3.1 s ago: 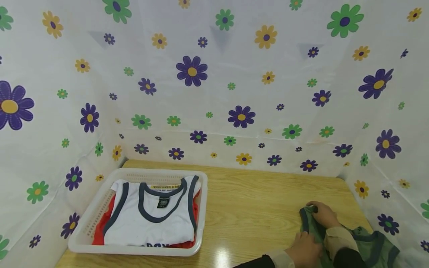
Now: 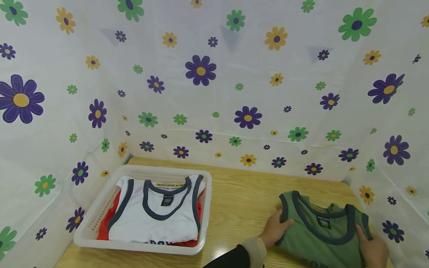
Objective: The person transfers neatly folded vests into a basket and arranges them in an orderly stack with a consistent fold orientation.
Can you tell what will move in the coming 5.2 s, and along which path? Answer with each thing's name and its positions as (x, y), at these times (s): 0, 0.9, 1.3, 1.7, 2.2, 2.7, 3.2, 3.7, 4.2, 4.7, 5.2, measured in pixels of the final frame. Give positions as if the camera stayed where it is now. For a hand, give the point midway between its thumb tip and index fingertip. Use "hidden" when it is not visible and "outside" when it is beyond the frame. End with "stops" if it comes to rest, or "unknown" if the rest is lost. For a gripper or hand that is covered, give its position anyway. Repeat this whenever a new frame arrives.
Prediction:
green vest with navy trim: (322, 232) (301, 211) (277, 205) (253, 196) (225, 195) (199, 193) (177, 198) (163, 202) (159, 207) stops
left hand: (279, 208) (257, 190) (236, 187) (214, 182) (186, 180) (159, 179) (137, 184) (126, 189) (125, 192) stops
right hand: (346, 228) (324, 199) (301, 191) (278, 183) (250, 177) (224, 176) (205, 181) (190, 188) (185, 195) stops

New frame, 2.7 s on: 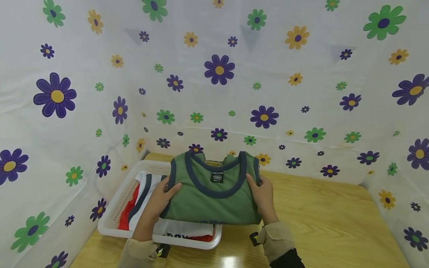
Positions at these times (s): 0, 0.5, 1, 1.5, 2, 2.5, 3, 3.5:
green vest with navy trim: (214, 190) (193, 194) (180, 198) (175, 202) (173, 203) (174, 204) (174, 205) hidden
left hand: (177, 175) (156, 179) (145, 183) (143, 186) (141, 185) (141, 187) (141, 190) unknown
right hand: (239, 174) (220, 179) (206, 185) (201, 191) (198, 192) stops

